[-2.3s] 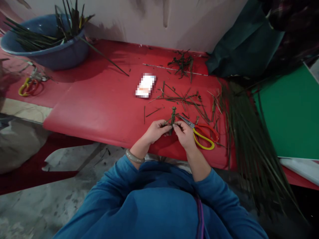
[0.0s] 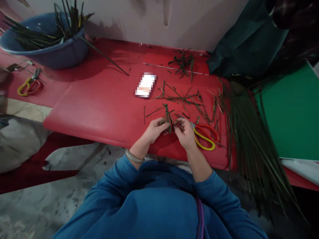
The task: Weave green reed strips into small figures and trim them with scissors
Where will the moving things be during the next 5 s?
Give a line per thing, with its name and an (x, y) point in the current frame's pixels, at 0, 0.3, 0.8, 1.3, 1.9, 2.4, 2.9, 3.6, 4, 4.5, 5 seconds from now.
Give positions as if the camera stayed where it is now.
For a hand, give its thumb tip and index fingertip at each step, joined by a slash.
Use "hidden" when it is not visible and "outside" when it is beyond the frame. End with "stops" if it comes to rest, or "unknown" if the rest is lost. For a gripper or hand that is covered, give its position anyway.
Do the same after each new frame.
small woven green reed figure: (168, 118) (167, 117) (167, 117) (168, 116) (168, 117) (169, 116) (168, 116) (164, 115) (162, 114) (157, 114) (157, 114)
scissors with yellow and red handles: (196, 130) (196, 130) (196, 130) (196, 130) (196, 130) (196, 130) (196, 130) (196, 131) (199, 139) (189, 144) (187, 142)
left hand: (170, 124)/(168, 126) (170, 124)/(165, 126) (172, 126)/(166, 127) (172, 126)/(168, 128) (170, 123)/(167, 125) (169, 124)/(166, 123) (169, 124)/(166, 124) (167, 124)/(164, 122) stops

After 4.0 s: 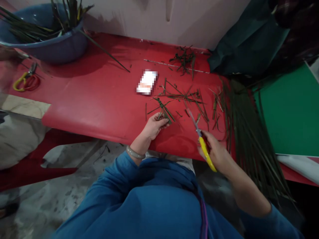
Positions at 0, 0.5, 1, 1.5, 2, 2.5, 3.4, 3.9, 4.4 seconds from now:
scissors with yellow and red handles: (200, 136) (190, 141) (188, 139) (189, 139) (196, 127) stops
right hand: (198, 147)/(198, 131) (185, 147)/(188, 134) (183, 144)/(185, 133) (184, 144)/(187, 133) (191, 129)/(189, 126) (174, 123)/(172, 125) (176, 122)/(175, 123) (174, 126)/(171, 126) (177, 123)/(175, 124)

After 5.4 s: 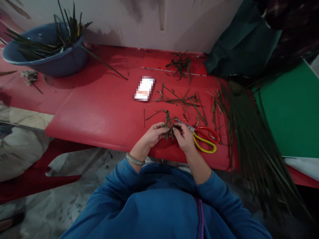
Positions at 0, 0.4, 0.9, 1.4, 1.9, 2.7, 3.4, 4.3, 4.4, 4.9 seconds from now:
small woven green reed figure: (168, 125) (173, 128) (173, 128) (171, 128) (174, 127) (170, 120) (171, 121) (160, 116) (160, 116) (157, 115)
scissors with yellow and red handles: (196, 133) (196, 133) (196, 133) (196, 133) (196, 133) (196, 133) (196, 133) (188, 142) (190, 143) (188, 145)
left hand: (169, 129)/(170, 128) (174, 133)/(172, 133) (173, 133)/(169, 133) (171, 129)/(169, 130) (173, 131)/(171, 132) (171, 128)/(168, 128) (170, 129)/(167, 128) (165, 123)/(163, 124) stops
right hand: (174, 129)/(173, 126) (172, 130)/(171, 130) (174, 129)/(174, 129) (172, 130)/(171, 130) (175, 127)/(174, 127) (176, 128)/(176, 127) (177, 128)/(175, 127) (190, 149)/(188, 135) (191, 150)/(187, 137) (190, 151)/(186, 139)

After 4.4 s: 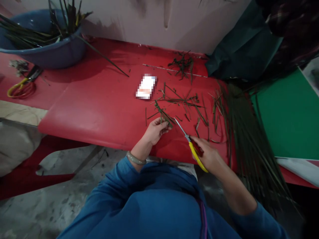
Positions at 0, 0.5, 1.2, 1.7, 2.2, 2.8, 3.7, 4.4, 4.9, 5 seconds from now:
small woven green reed figure: (163, 115) (160, 114) (161, 115) (163, 115) (169, 119) (171, 122) (172, 120) (175, 123) stops
scissors with yellow and red handles: (192, 143) (190, 145) (190, 145) (198, 135) (199, 128) stops
left hand: (169, 123)/(165, 123) (168, 122)/(165, 122) (169, 123)/(166, 124) (168, 123)/(165, 124) (172, 128)/(171, 128) (174, 128)/(172, 129) (173, 124)/(170, 126) (174, 127)/(171, 128) stops
right hand: (193, 150)/(189, 137) (192, 151)/(188, 139) (191, 150)/(186, 139) (200, 142)/(200, 131) (174, 128)/(173, 129) (177, 127)/(176, 129) (178, 127)/(177, 128) (184, 123)/(183, 122) (185, 123)/(186, 125) (184, 123)/(185, 125)

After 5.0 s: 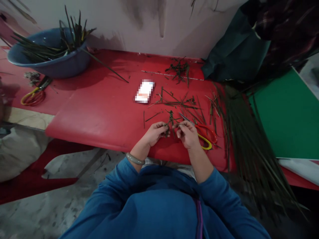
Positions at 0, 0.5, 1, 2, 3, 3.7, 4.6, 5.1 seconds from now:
small woven green reed figure: (170, 123) (166, 119) (169, 122) (171, 126) (167, 120) (170, 119) (162, 118) (157, 117)
scissors with yellow and red handles: (196, 130) (196, 130) (196, 130) (196, 130) (196, 130) (196, 130) (191, 128) (190, 145)
left hand: (169, 128)/(167, 129) (167, 124)/(165, 124) (170, 128)/(169, 128) (170, 129)/(167, 131) (168, 126)/(167, 126) (171, 127)/(169, 129) (166, 125)/(164, 126) (164, 124)/(161, 123)
right hand: (179, 125)/(181, 127) (168, 130)/(169, 130) (171, 128)/(171, 130) (177, 125)/(176, 126) (167, 131)/(168, 131) (170, 130)/(171, 130) (196, 138)/(197, 129) (192, 153)/(188, 139)

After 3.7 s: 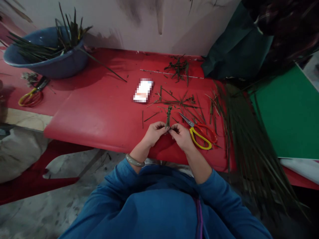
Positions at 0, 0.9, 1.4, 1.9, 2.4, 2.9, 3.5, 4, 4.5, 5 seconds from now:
small woven green reed figure: (168, 119) (161, 118) (156, 117) (155, 117) (155, 117) (156, 118) (161, 118) (165, 121) (164, 122) (171, 129)
scissors with yellow and red handles: (195, 129) (190, 128) (189, 145) (186, 145) (185, 146) (186, 145) (193, 134) (196, 135) stops
left hand: (169, 128)/(168, 129) (165, 125)/(162, 126) (162, 124)/(160, 124) (163, 125)/(160, 124) (163, 125)/(161, 124) (164, 125)/(162, 125) (165, 127)/(165, 126) (168, 129)/(167, 128) (169, 128)/(167, 129) (171, 135)/(169, 136)
right hand: (169, 130)/(171, 130) (195, 138)/(197, 128) (191, 153)/(187, 139) (188, 152)/(184, 140) (187, 152)/(183, 139) (187, 151)/(184, 139) (189, 133)/(188, 128) (170, 129)/(169, 130) (172, 128)/(170, 129) (177, 125)/(175, 125)

